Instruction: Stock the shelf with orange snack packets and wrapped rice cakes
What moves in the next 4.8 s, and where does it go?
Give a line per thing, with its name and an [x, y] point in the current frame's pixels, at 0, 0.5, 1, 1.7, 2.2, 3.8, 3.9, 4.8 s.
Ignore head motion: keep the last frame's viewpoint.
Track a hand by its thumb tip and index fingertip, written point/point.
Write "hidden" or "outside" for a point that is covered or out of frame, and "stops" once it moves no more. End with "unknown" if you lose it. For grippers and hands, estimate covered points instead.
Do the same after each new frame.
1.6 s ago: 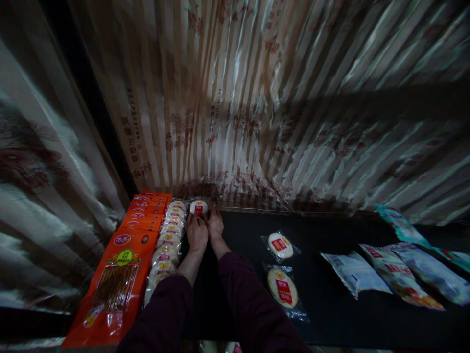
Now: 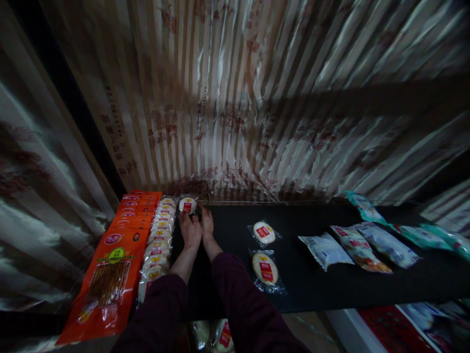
wrapped round rice cake with red label: hidden hidden hidden [223, 340] [217, 348] outside outside outside
left hand: [194, 216]/[190, 210] [203, 249]/[206, 240] [212, 327]/[218, 301] outside/[215, 327] outside/[212, 348] outside unknown
right hand: [199, 218]/[199, 206] [208, 244]/[200, 238] [218, 320]/[209, 293] outside/[233, 326] outside/[215, 348] outside outside outside

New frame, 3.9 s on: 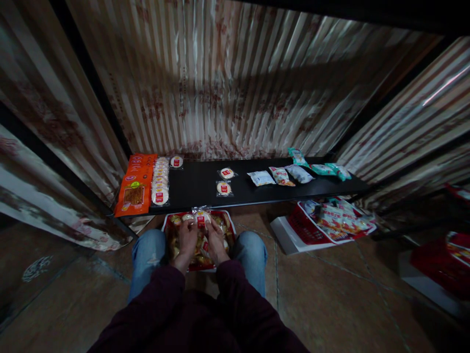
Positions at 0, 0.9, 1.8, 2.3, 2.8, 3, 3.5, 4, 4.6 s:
wrapped round rice cake with red label: [201, 221] [197, 218] [197, 218] [200, 218] [198, 214] [198, 212] [194, 199] [190, 189] [187, 177]
right hand: [207, 221]/[204, 217] [205, 226]/[202, 219] [197, 228]/[199, 217] [198, 227]/[198, 217] unknown

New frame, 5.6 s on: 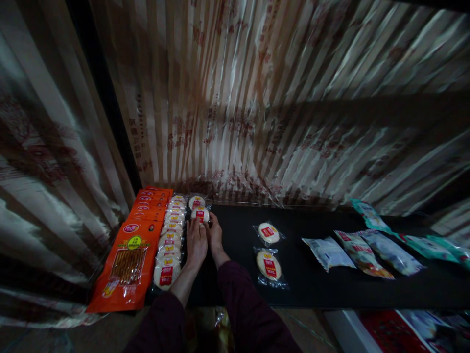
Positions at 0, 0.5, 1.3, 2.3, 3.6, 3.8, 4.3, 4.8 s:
left hand: [201, 227]/[200, 218] [200, 225]/[199, 218] [200, 223]/[201, 216] [207, 235]/[208, 230] outside/[202, 330] outside/[204, 323] [199, 346]/[201, 318] [200, 351]/[200, 327]
right hand: [205, 223]/[207, 213] [203, 218]/[204, 209] [204, 216]/[207, 205] [211, 232]/[205, 224] outside/[211, 324] [217, 344]/[209, 314] [209, 326]/[206, 309] [202, 340]/[202, 324]

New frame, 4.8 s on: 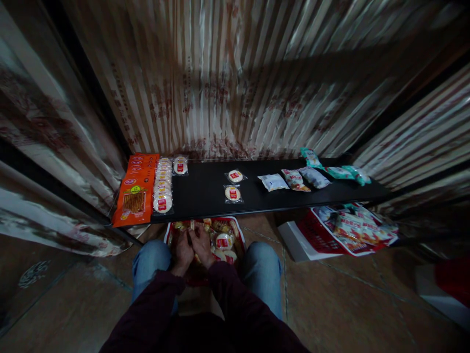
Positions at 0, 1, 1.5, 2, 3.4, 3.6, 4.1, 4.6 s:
wrapped round rice cake with red label: [192, 227] [194, 238] [200, 244] [204, 242] [206, 237] [205, 237] [197, 233] [197, 236]
left hand: [191, 238]/[191, 230] [185, 239]/[187, 232] [193, 241]/[199, 237] [190, 236]/[190, 233] [201, 239]/[199, 232] [204, 241]/[203, 234] [200, 238]/[199, 235] [194, 237]/[196, 235]
right hand: [191, 231]/[191, 226] [202, 243]/[197, 236] [201, 249]/[200, 237] [210, 242]/[214, 245] [209, 242]/[209, 234] [208, 242]/[208, 233] [201, 249]/[199, 238] [206, 245]/[205, 237]

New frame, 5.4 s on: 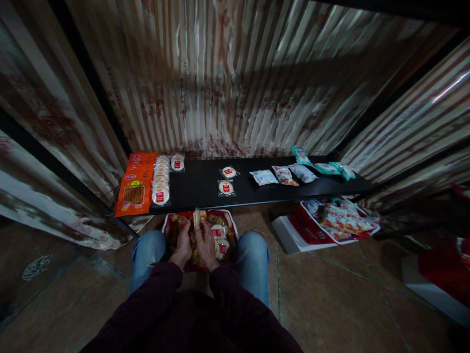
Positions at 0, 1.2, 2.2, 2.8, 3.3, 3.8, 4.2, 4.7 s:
wrapped round rice cake with red label: [197, 219] [193, 205] [186, 181] [183, 173] [181, 170] [178, 167] stops
left hand: [191, 222]/[194, 219] [190, 215]/[189, 205] [182, 191]/[184, 183] [182, 184]/[181, 174] [183, 179]/[181, 170] [183, 175]/[182, 170] stops
right hand: [198, 227]/[199, 220] [198, 209]/[198, 203] [192, 187]/[191, 181] [189, 180]/[188, 174] [187, 177]/[186, 172] stops

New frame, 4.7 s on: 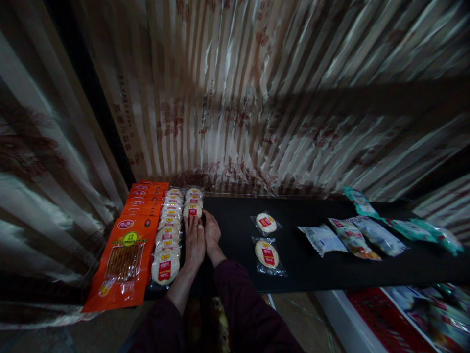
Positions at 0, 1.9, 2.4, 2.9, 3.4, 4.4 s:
left hand: [199, 226]/[199, 217] [212, 298]/[217, 281] outside outside outside outside

